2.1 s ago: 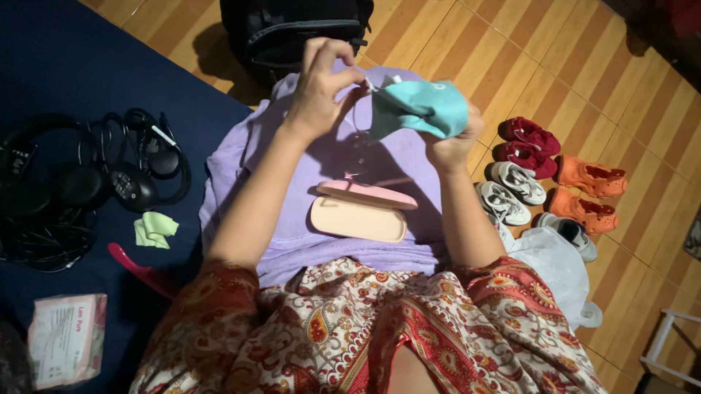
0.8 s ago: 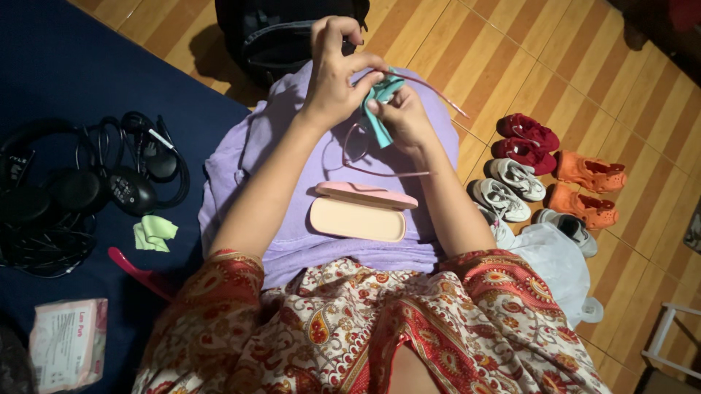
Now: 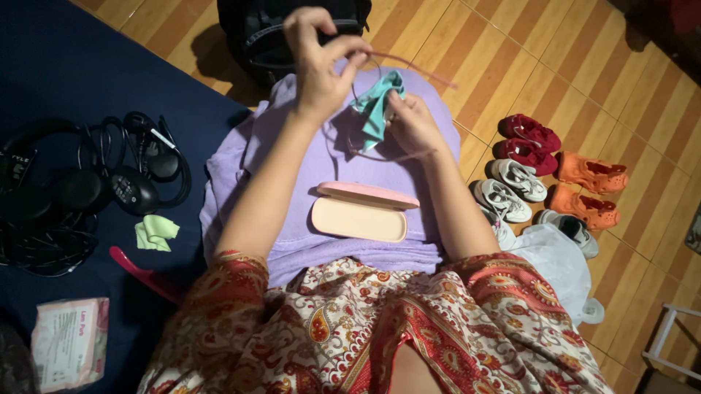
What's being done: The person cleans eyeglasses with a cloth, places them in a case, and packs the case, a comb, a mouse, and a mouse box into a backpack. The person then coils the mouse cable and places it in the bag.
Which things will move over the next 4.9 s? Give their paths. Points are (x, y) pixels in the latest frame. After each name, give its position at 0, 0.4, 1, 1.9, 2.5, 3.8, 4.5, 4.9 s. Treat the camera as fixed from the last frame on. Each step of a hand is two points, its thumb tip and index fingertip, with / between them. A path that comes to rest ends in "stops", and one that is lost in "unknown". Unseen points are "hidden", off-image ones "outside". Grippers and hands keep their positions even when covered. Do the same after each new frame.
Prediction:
pink wire-frame eyeglasses: (360, 104) (362, 96) (369, 99) (362, 97) (355, 86) (363, 106) (358, 97) (355, 100)
teal cleaning cloth: (377, 106) (365, 126) (372, 124) (368, 119) (369, 124) (384, 108) (370, 133) (359, 132)
left hand: (367, 57)/(361, 52) (368, 45)/(364, 38) (376, 52)/(374, 45) (369, 48)/(363, 45) (347, 30)/(335, 27) (369, 53)/(360, 46) (360, 40)/(351, 36) (360, 46)/(351, 42)
right hand: (393, 94)/(385, 106) (371, 124)/(358, 107) (363, 109)/(364, 113) (361, 114)/(364, 110) (363, 109)/(361, 122) (379, 87)/(377, 99) (355, 123)/(355, 128) (351, 132)/(348, 125)

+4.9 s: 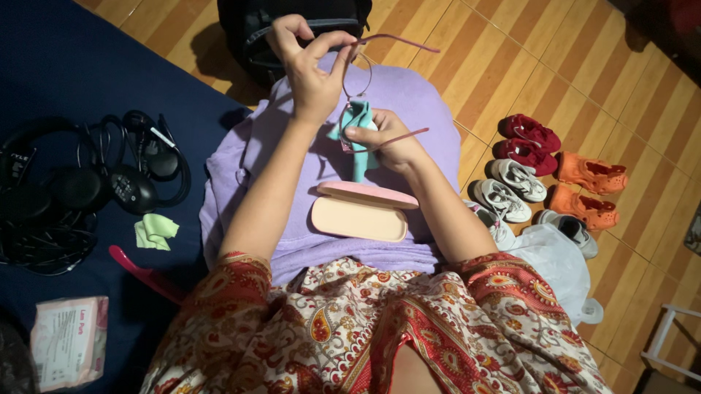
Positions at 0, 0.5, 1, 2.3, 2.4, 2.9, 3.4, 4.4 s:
pink wire-frame eyeglasses: (353, 101) (354, 101) (359, 109) (362, 108) (366, 114) (368, 117) (369, 124) (366, 116)
teal cleaning cloth: (357, 134) (359, 136) (366, 73) (385, 97) (381, 92) (370, 107) (373, 110) (389, 113)
left hand: (358, 47)/(348, 43) (357, 49)/(347, 44) (362, 58)/(355, 51) (365, 62)/(358, 57) (369, 67)/(363, 60) (374, 74)/(370, 65) (379, 81)/(375, 71) (374, 68)/(361, 60)
right hand: (348, 133)/(346, 126) (349, 125)/(349, 132) (390, 61)/(379, 65) (405, 87)/(400, 61) (396, 86)/(395, 63) (385, 89)/(378, 89) (377, 95)/(374, 87) (392, 86)/(393, 103)

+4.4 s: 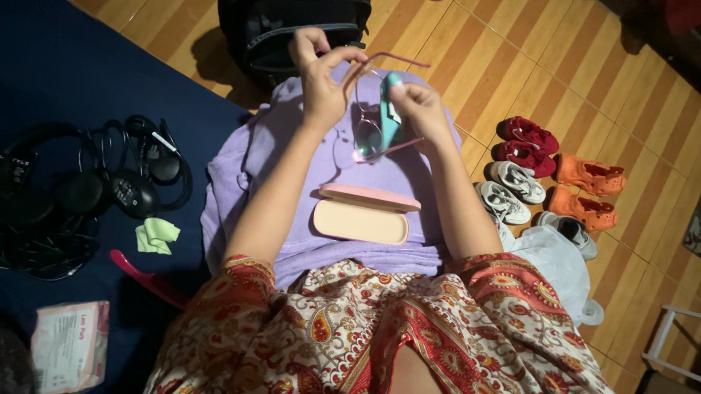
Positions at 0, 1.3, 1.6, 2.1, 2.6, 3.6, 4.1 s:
pink wire-frame eyeglasses: (366, 115) (356, 90) (353, 95) (361, 98) (345, 95) (367, 107) (380, 127)
teal cleaning cloth: (389, 112) (370, 130) (360, 132) (363, 131) (414, 131) stops
left hand: (374, 67)/(361, 59) (351, 38)/(345, 33) (357, 39)/(348, 38) (366, 45)/(360, 41) (350, 39)/(341, 34) (347, 68)/(342, 61) (338, 115)/(351, 102)
right hand: (392, 85)/(394, 102) (378, 103)/(373, 95) (362, 122)/(352, 116) (365, 113)/(359, 125) (402, 141)/(390, 104) (373, 120)/(382, 97) (431, 96)/(433, 88)

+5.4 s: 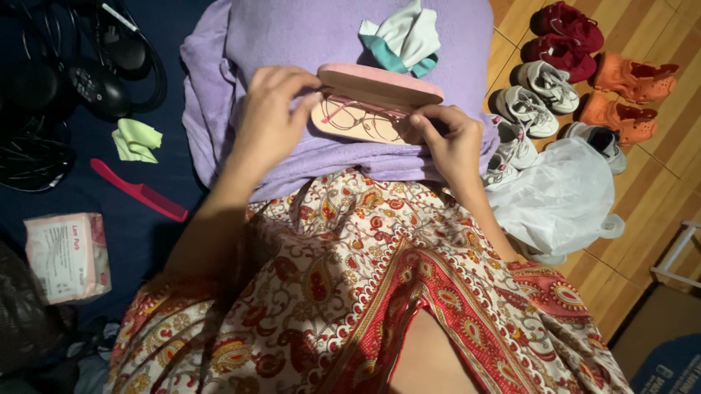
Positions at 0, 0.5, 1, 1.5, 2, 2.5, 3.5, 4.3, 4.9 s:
pink wire-frame eyeglasses: (367, 120) (313, 147) stops
teal cleaning cloth: (400, 41) (400, 41) (400, 41) (400, 5) outside (294, 29) (334, 7) (323, 39) (321, 36)
pink glasses case: (373, 106) (365, 108) (343, 81) (359, 97) stops
left hand: (314, 97)/(314, 82) (310, 75)/(314, 60) (289, 49)/(289, 39) (297, 22)/outside outside outside (276, 18)/(276, 5) (274, 49)/(279, 19) (287, 75)/(272, 44)
right hand: (417, 117)/(420, 113) (432, 99)/(431, 88) (425, 38)/(417, 0) outside outside (350, 37)/(351, 8) (395, 23)/(398, 11) (392, 29)/(394, 23) (378, 64)/(378, 33)

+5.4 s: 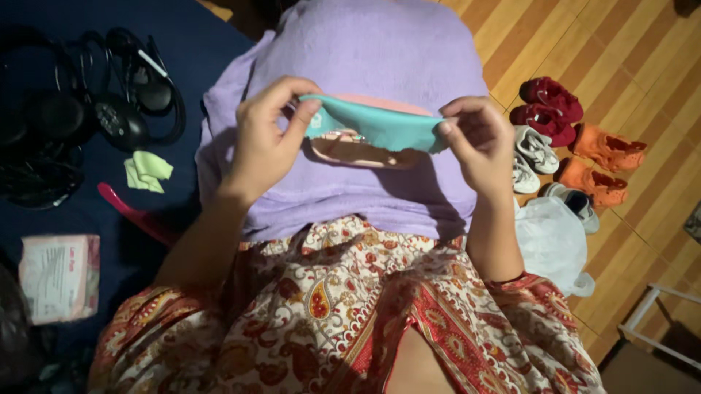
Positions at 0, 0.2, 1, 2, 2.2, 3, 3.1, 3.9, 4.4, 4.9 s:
teal cleaning cloth: (375, 126) (377, 141) (379, 144) (377, 149) (328, 184) stops
light green cleaning cloth: (148, 172) (148, 172) (148, 172) (148, 172) (148, 172) (130, 140) (135, 133) (331, 32) (342, 101) (338, 108)
left hand: (314, 105)/(315, 100) (333, 123)/(332, 112) (333, 143)/(329, 138) (337, 141)/(333, 134) (306, 135)/(294, 120) (140, 131)/(132, 136) (144, 122)/(139, 130) (312, 9)/outside (307, 128)/(304, 117) (341, 104)/(336, 83)
right hand: (444, 126)/(450, 117) (429, 136)/(433, 130) (415, 155)/(421, 149) (422, 155)/(430, 146) (414, 156)/(424, 150) (175, 159)/(149, 139) (168, 154)/(147, 121) (382, 11)/(381, 2) (387, 126)/(384, 116) (357, 113)/(362, 97)

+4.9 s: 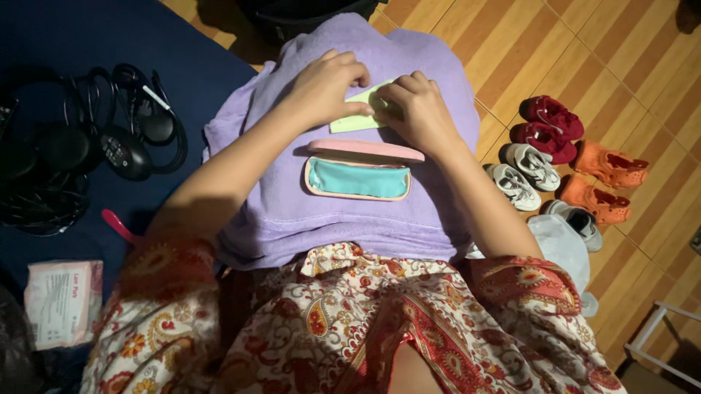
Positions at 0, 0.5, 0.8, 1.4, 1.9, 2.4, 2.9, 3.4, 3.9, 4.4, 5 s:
light green cleaning cloth: (361, 111) (373, 90) (360, 90) (358, 75) (361, 66) (364, 67) (366, 64) (365, 115) (365, 109) (362, 101) (363, 76)
left hand: (364, 107)/(360, 87) (329, 62)/(331, 63) (346, 71)/(328, 74) (332, 54)/(327, 57) (322, 37)/(314, 36) (324, 56)/(319, 48) (332, 53)/(330, 37) (324, 135)/(325, 128) (331, 119)/(326, 110) (332, 111)/(324, 98) (320, 68)/(316, 65)
right hand: (379, 116)/(384, 100) (425, 91)/(420, 86) (417, 85)/(422, 81) (400, 64)/(397, 58) (414, 55)/(408, 41) (416, 56)/(416, 44) (415, 44)/(413, 37) (417, 135)/(405, 124) (404, 94)/(403, 87) (397, 98)/(398, 82) (411, 85)/(411, 77)

